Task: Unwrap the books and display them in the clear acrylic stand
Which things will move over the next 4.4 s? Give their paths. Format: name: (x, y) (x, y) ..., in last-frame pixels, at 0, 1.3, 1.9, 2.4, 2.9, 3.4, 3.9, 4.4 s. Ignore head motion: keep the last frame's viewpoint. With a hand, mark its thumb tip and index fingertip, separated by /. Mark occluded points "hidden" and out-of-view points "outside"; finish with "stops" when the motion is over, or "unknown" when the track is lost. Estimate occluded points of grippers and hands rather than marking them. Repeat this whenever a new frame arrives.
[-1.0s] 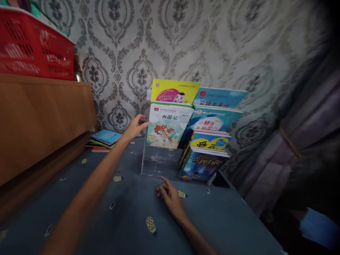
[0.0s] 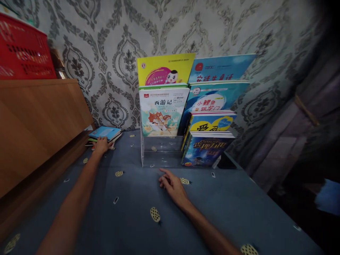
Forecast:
light blue book with a girl on the cover: (105, 132) (104, 133) (102, 135) (103, 149) (120, 188) (123, 190) (126, 192) (129, 195)
left hand: (111, 141)/(108, 140) (103, 144)/(98, 144) (101, 143)/(101, 140) (100, 160)/(101, 157) (132, 196)/(134, 193) (117, 175)/(111, 170) unknown
right hand: (161, 177)/(157, 170) (162, 178)/(156, 171) (162, 178)/(155, 171) (161, 178)/(154, 172) (161, 178)/(154, 171) (193, 188)/(184, 185) (206, 196)/(195, 191) (227, 194)/(220, 183)

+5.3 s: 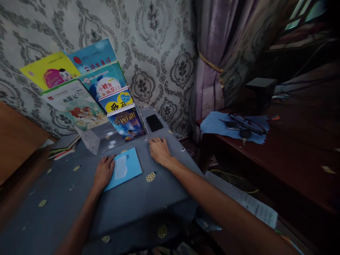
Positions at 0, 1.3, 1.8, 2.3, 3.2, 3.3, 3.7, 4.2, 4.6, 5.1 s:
light blue book with a girl on the cover: (122, 169) (132, 163) stops
left hand: (112, 161)/(113, 156) (131, 157)/(134, 153) (131, 158)/(134, 152) (126, 156)/(129, 154) (120, 153)/(123, 156) (120, 154)/(123, 157) (122, 156)/(124, 157) (126, 158)/(129, 153) (126, 157)/(129, 152) (129, 156)/(132, 152)
right hand: (151, 146)/(148, 145) (142, 155)/(138, 152) (134, 157)/(129, 152) (137, 154)/(134, 150) (140, 156)/(133, 150) (139, 155)/(134, 151) (140, 152)/(137, 148) (144, 146)/(141, 145) (145, 148)/(141, 145) (141, 150)/(136, 147)

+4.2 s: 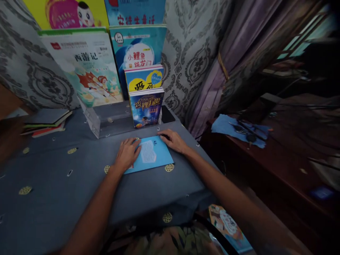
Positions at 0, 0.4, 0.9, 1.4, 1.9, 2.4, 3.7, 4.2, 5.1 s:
left hand: (140, 146)/(142, 141) (141, 146)/(142, 141) (144, 145)/(145, 141) (147, 146)/(149, 141) (135, 147)/(136, 146) (129, 146)/(131, 146) (159, 170)/(156, 155) (157, 167)/(154, 156) (152, 162)/(148, 164)
right hand: (161, 137)/(156, 135) (162, 138)/(156, 135) (159, 140)/(152, 137) (155, 142)/(150, 141) (161, 138)/(157, 138) (160, 138)/(156, 138) (160, 139)/(155, 137) (160, 139)/(154, 137) (162, 132)/(159, 140)

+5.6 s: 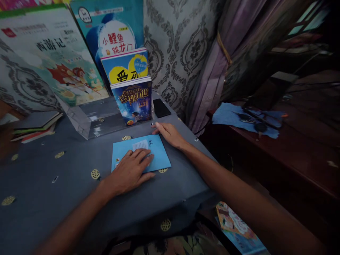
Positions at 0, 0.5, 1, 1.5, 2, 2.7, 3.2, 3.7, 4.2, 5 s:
light blue book with a girl on the cover: (140, 155) (140, 155) (141, 154) (140, 155) (142, 155) (140, 155) (141, 155) (140, 150) (132, 142) (150, 158)
left hand: (155, 174)/(155, 156) (159, 147)/(160, 138) (163, 162)/(170, 158) (159, 144)/(163, 140) (113, 174)/(121, 167) (114, 148)/(118, 144) (146, 179)/(146, 161) (136, 166)/(139, 160) (113, 141)/(116, 146) (129, 154)/(125, 165)
right hand: (155, 122)/(149, 129) (156, 120)/(150, 127) (155, 120)/(150, 128) (155, 121)/(149, 128) (151, 129)/(152, 136) (153, 134)/(147, 132) (153, 134)/(148, 132) (151, 126)/(151, 135) (164, 110)/(144, 125) (149, 132)/(149, 124)

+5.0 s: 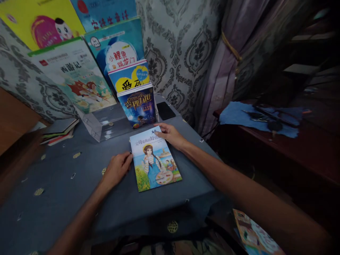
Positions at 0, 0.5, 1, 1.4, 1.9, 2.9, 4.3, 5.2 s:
light blue book with a girl on the cover: (154, 159) (154, 159) (153, 161) (154, 160) (154, 160) (144, 155) (136, 154) (138, 152)
left hand: (134, 155)/(131, 165) (128, 144)/(131, 144) (127, 148)/(132, 148) (128, 148)/(132, 146) (132, 148)/(135, 146) (162, 180)/(165, 176) (156, 146)/(150, 147) (146, 171)/(143, 162)
right hand: (153, 134)/(153, 127) (153, 135)/(150, 128) (129, 152)/(121, 143) (144, 145)/(136, 139) (154, 132)/(148, 130) (157, 129)/(150, 128) (161, 122)/(155, 121) (151, 131)/(147, 128)

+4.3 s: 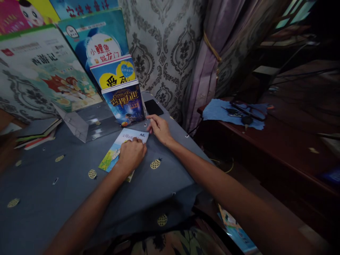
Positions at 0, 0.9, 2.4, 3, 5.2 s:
light blue book with a girl on the cover: (124, 152) (126, 150) (127, 150) (130, 152) (112, 143)
left hand: (144, 143)/(139, 144) (135, 169)/(132, 160) (119, 145)/(119, 138) (118, 142)/(117, 135) unknown
right hand: (149, 119)/(143, 119) (140, 128)/(135, 126) (137, 164)/(130, 143) (132, 139)/(132, 130) (120, 131)/(121, 132)

